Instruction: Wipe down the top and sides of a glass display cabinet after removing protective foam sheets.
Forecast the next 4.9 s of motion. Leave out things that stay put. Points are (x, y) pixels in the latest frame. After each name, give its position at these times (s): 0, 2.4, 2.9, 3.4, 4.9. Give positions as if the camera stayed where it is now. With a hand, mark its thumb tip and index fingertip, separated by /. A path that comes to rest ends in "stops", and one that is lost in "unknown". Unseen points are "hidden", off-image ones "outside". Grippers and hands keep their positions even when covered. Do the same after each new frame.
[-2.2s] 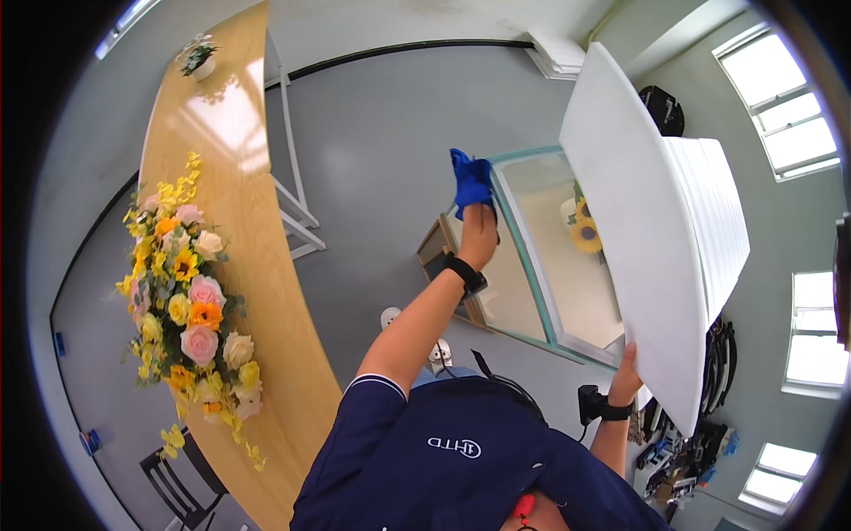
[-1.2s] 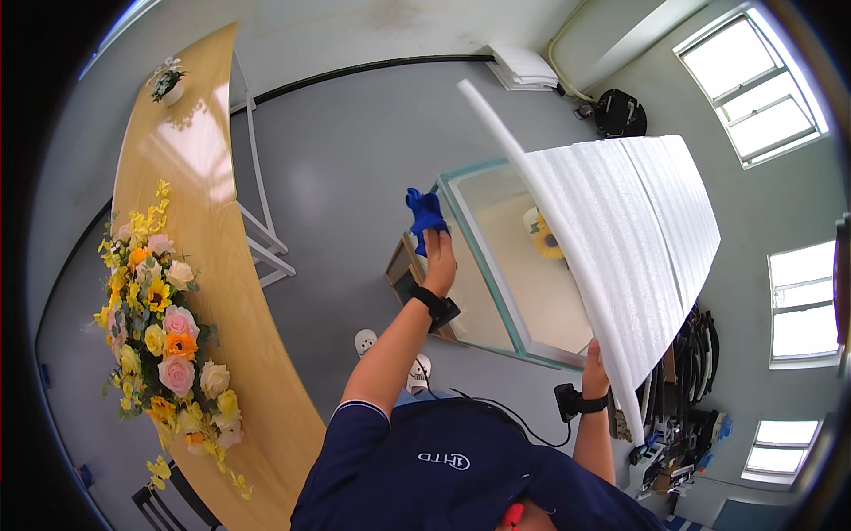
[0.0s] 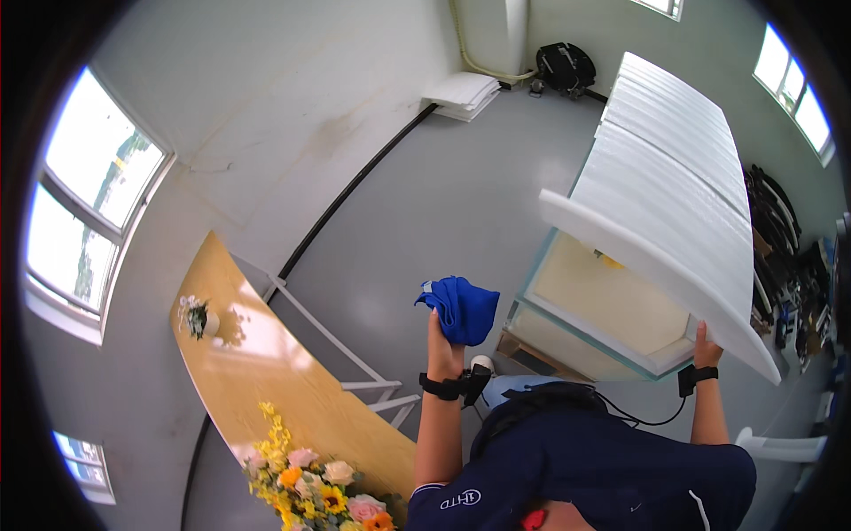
small white foam sheet: (672, 272) (631, 389) (609, 403) (599, 402) (708, 267)
left hand: (438, 305)/(453, 291) (261, 134)/(275, 133) unknown
right hand: (702, 319)/(710, 309) (692, 409)/(690, 406) (677, 428)/(675, 428) (656, 462)/(656, 461) (711, 343)/(713, 341)

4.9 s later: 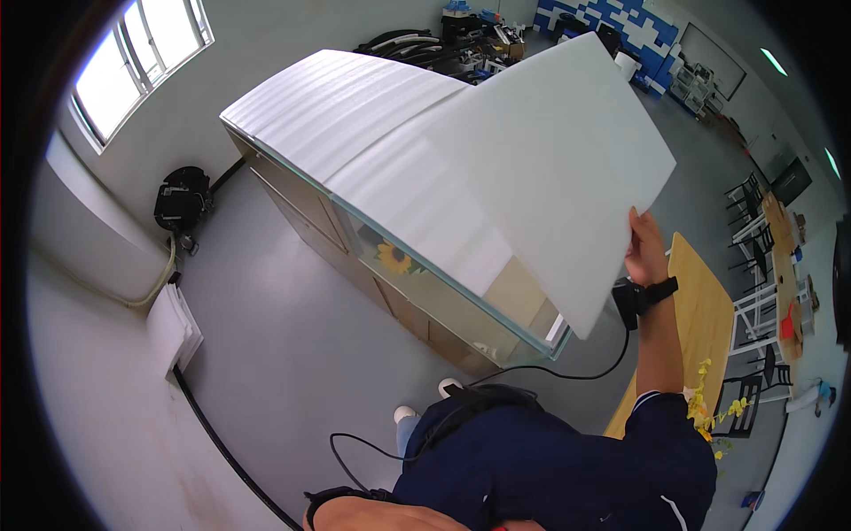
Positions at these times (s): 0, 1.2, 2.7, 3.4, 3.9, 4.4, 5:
small white foam sheet: (558, 173) (488, 194) (508, 212) (360, 113) (361, 130) (357, 125) (378, 138)
large white foam sheet: (419, 186) (419, 186) (408, 120) (308, 90) (312, 104) (312, 95) (318, 100)
left hand: outside (178, 490)/(214, 492) (365, 189)/(369, 193) (283, 142)/(291, 146) (289, 146)/(296, 153) (294, 149)/(288, 136) (297, 158)/(290, 137)
right hand: (633, 207)/(625, 202) (545, 197)/(551, 198) (556, 231)/(574, 222) (422, 116)/(439, 112) (425, 131)/(440, 130) (417, 132)/(437, 136) (410, 136)/(433, 144)

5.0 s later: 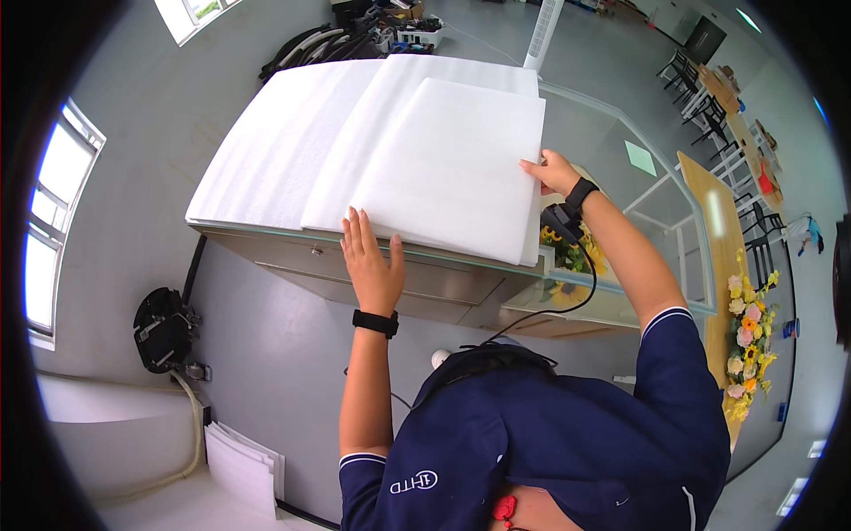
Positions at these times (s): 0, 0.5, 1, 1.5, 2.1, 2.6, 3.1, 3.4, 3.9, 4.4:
small white foam sheet: (459, 166) (455, 164) (466, 166) (467, 168) (469, 170) (473, 166) (468, 159) (465, 121) (543, 58) (442, 36)
large white foam sheet: (386, 139) (386, 139) (386, 139) (386, 139) (386, 139) (386, 139) (384, 145) (377, 128) (305, 90) (225, 67)
left hand: (395, 234)/(364, 209) (377, 223)/(351, 202) (379, 224)/(362, 210) (379, 228)/(367, 215) (382, 231)/(370, 218) (417, 233)/(407, 215) (424, 234)/(408, 212) (387, 246)/(378, 225) (259, 129)/(303, 112) (210, 122)/(215, 98)
right hand: (519, 158)/(529, 157) (525, 178)/(535, 161) (529, 214)/(528, 189) (532, 222)/(530, 195) (531, 227)/(532, 198) (540, 187)/(557, 179) (529, 180)/(521, 176) (548, 127)/(533, 130) (581, 64)/(558, 68) (469, 54)/(459, 64)

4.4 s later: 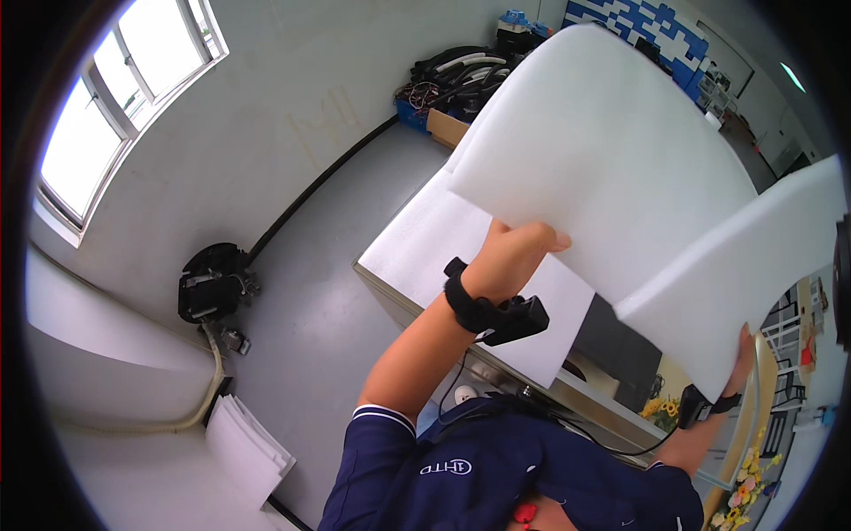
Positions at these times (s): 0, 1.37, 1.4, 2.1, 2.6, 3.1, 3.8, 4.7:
small white foam sheet: (731, 276) (574, 264) (572, 264) (547, 273) (541, 274) (532, 272) (485, 272) (260, 478)
large white foam sheet: (598, 166) (467, 211) (466, 212) (479, 205) (484, 201) (480, 193) (419, 198) (243, 482)
large white foam sheet: (445, 252) (445, 252) (445, 252) hidden hidden hidden (398, 192) (237, 474)
left hand: (554, 236)/(564, 198) (374, 268)/(380, 255) (373, 269)/(378, 255) (384, 266)/(376, 246) (385, 264)/(378, 243) (387, 273)/(389, 254) (417, 334)/(405, 316) (252, 524)/(234, 520)
right hand: (743, 323)/(726, 308) (597, 325)/(598, 317) (597, 325)/(598, 316) (584, 324)/(592, 321) (578, 330)/(595, 330) (571, 335)/(565, 322) (487, 369)/(487, 348) (277, 514)/(244, 504)

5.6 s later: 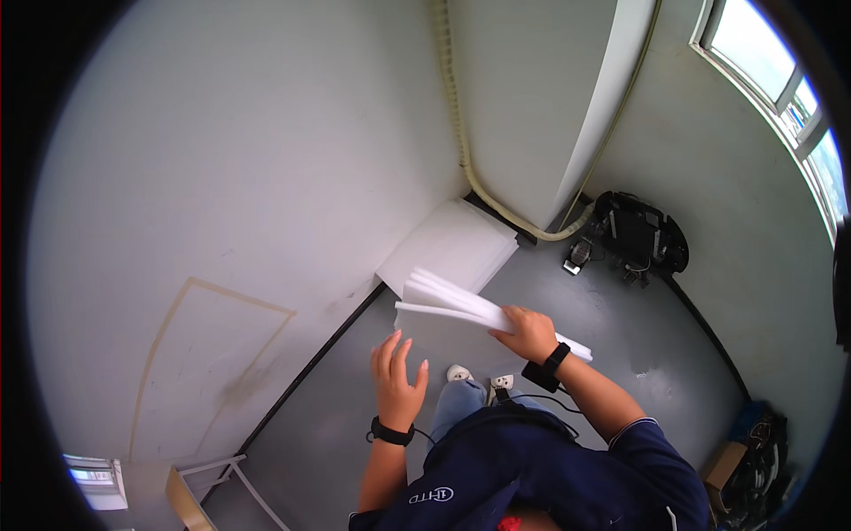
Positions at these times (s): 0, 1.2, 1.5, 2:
small white foam sheet: (479, 323) (456, 234) stops
large white foam sheet: (479, 311) (427, 257) (420, 254) (415, 266)
large white foam sheet: (479, 300) (414, 269) (406, 264) (404, 274)
left hand: (424, 361)/(413, 342) (460, 350)/(448, 351) (466, 358)/(458, 361) (474, 357)/(467, 360)
right hand: (494, 330)/(504, 310) (481, 215)/(492, 215) (488, 205)/(499, 198) (515, 261)/(518, 262)

